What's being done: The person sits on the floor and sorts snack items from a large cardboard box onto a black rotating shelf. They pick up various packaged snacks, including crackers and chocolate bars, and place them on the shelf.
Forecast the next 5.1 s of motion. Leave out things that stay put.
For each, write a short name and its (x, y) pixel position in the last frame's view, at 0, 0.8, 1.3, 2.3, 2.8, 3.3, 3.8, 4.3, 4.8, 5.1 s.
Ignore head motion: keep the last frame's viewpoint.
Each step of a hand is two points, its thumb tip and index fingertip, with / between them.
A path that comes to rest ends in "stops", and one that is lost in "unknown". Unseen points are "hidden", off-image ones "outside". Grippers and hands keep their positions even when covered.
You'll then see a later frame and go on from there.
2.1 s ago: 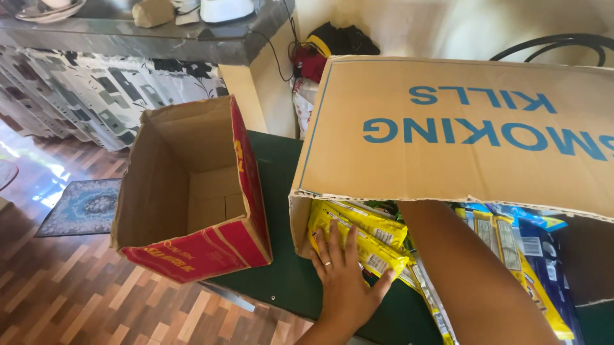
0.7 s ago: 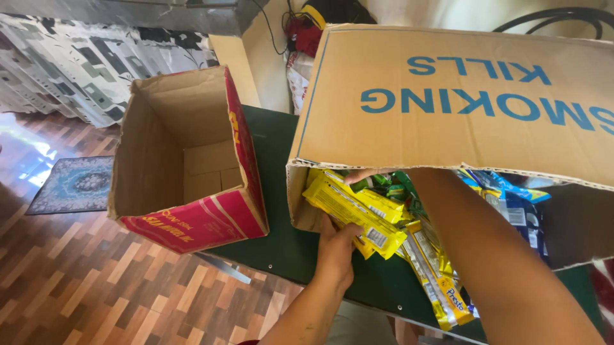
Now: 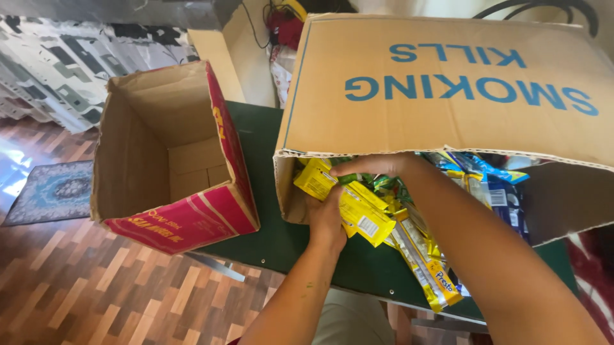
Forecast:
yellow Presto chocolate cookie pack: hidden hidden hidden hidden hidden (520, 279) outside outside outside outside
bunch of yellow snack packs: (345, 201) (389, 210) (384, 206) (393, 197) (383, 190) (389, 202) (394, 206) stops
green Presto snack packs: (382, 184) (419, 177) (436, 170) stops
left hand: (341, 186)/(328, 171) (404, 205)/(383, 182) (443, 238)/(431, 195) (448, 217)/(424, 176) (459, 256)/(452, 218) (495, 292)/(504, 251) outside/(601, 323) (589, 319)/(593, 308) outside outside
right hand: (334, 175)/(330, 147) (407, 209)/(443, 165) (444, 252)/(464, 218) (452, 279)/(481, 238) (484, 270)/(501, 252) (565, 296)/(578, 298) outside outside outside outside

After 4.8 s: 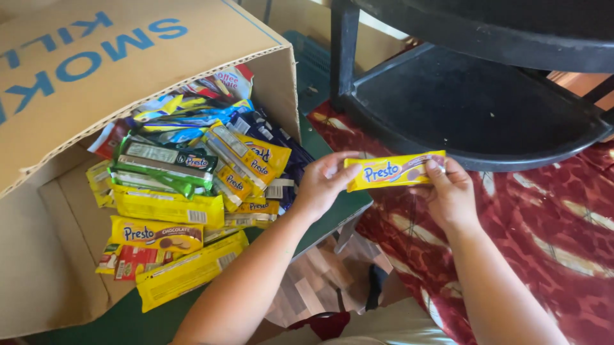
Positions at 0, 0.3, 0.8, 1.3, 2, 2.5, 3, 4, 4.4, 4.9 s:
yellow Presto chocolate cookie pack: (394, 171) (393, 166) (389, 183) (390, 187) (389, 179) (384, 185) (386, 187) (386, 189) (372, 186) (390, 161)
left hand: (355, 168)/(359, 160) (352, 173)/(353, 173) (351, 174)/(355, 184) (352, 173)/(357, 185) (354, 181)/(362, 178) (344, 170)/(357, 180) (348, 174)/(355, 185) (350, 176)/(351, 189) (333, 173)/(331, 175) (337, 154)/(339, 155)
right hand: (433, 163)/(427, 159) (433, 161)/(423, 159) (426, 169)/(420, 169) (438, 167)/(424, 172) (440, 166)/(427, 169) (430, 172)/(426, 174) (431, 171)/(427, 172) (445, 167)/(428, 169) (409, 184)/(415, 163) (444, 164)/(450, 159)

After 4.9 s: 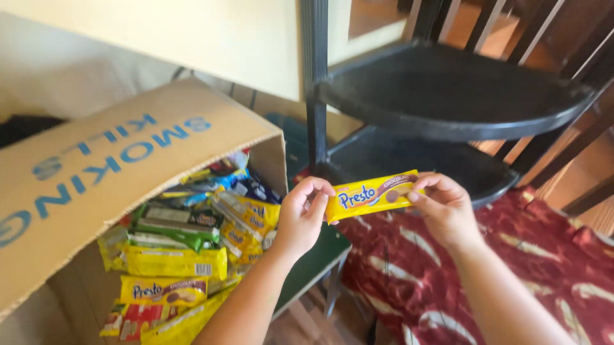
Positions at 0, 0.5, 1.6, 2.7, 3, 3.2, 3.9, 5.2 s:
yellow Presto chocolate cookie pack: (372, 196) (413, 70) outside outside outside outside outside outside
left hand: (330, 193)/(332, 194) (341, 73)/(356, 70) outside outside outside outside outside outside
right hand: (413, 195)/(417, 190) (454, 85)/(461, 51) outside outside outside outside outside outside

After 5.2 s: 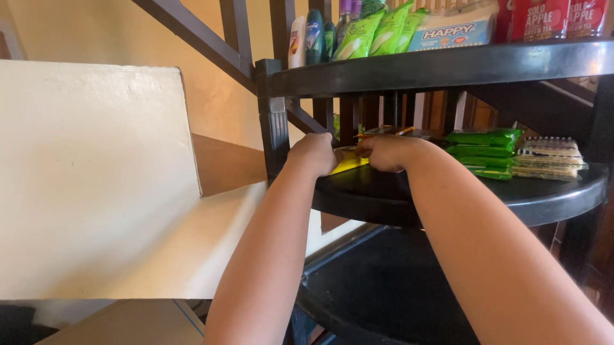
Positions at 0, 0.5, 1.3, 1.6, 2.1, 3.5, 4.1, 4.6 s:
yellow Presto chocolate cookie pack: (347, 153) (347, 155) (349, 149) (355, 157) (347, 173) hidden hidden hidden
left hand: (336, 160)/(327, 150) (331, 157)/(327, 152) (344, 162)/(328, 142) (347, 150)/(326, 137) (346, 194)/(327, 172) outside outside outside
right hand: (378, 162)/(356, 152) (378, 165)/(355, 152) (381, 154)/(364, 147) (376, 149)/(373, 137) (371, 166)/(365, 155) outside outside outside

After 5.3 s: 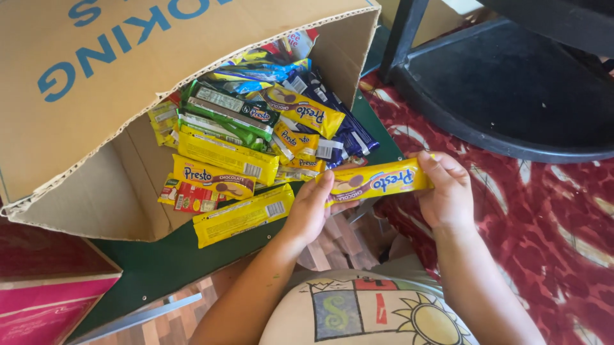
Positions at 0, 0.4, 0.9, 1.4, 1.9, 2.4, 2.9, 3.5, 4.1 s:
yellow Presto chocolate cookie pack: (376, 180) (380, 180) (376, 204) (348, 173) (371, 172) (378, 171) (383, 167) (388, 158) (399, 166)
left hand: (326, 171)/(353, 166) (326, 168)/(356, 159) (379, 215)/(376, 202) (330, 166)/(329, 149) (316, 160)/(323, 159) (321, 160)/(334, 156) (325, 163)/(337, 157) (335, 171)/(342, 161) (345, 180)/(357, 169)
right hand: (426, 157)/(420, 160) (437, 153)/(432, 154) (383, 182)/(378, 171) (399, 182)/(393, 181) (424, 167)/(423, 163) (439, 159)/(436, 160) (444, 156)/(440, 158) (450, 157)/(448, 161) (450, 161)/(449, 155)

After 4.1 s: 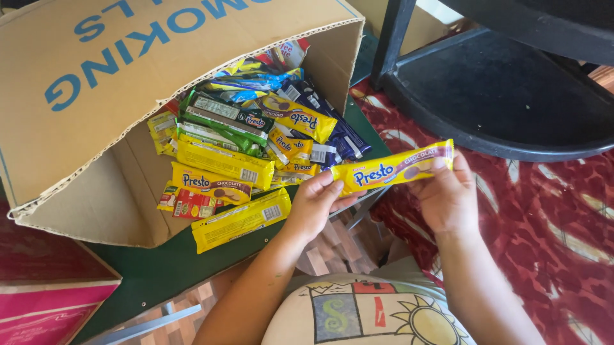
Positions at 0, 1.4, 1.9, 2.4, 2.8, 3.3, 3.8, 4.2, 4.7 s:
yellow Presto chocolate cookie pack: (391, 168) (390, 168) (428, 127) hidden hidden outside outside outside outside
left hand: (340, 183)/(352, 172) (338, 181)/(342, 178) (353, 147)/(348, 144) outside outside outside outside outside outside
right hand: (439, 161)/(438, 155) (451, 157)/(448, 158) (499, 127)/(497, 124) outside outside outside outside outside outside

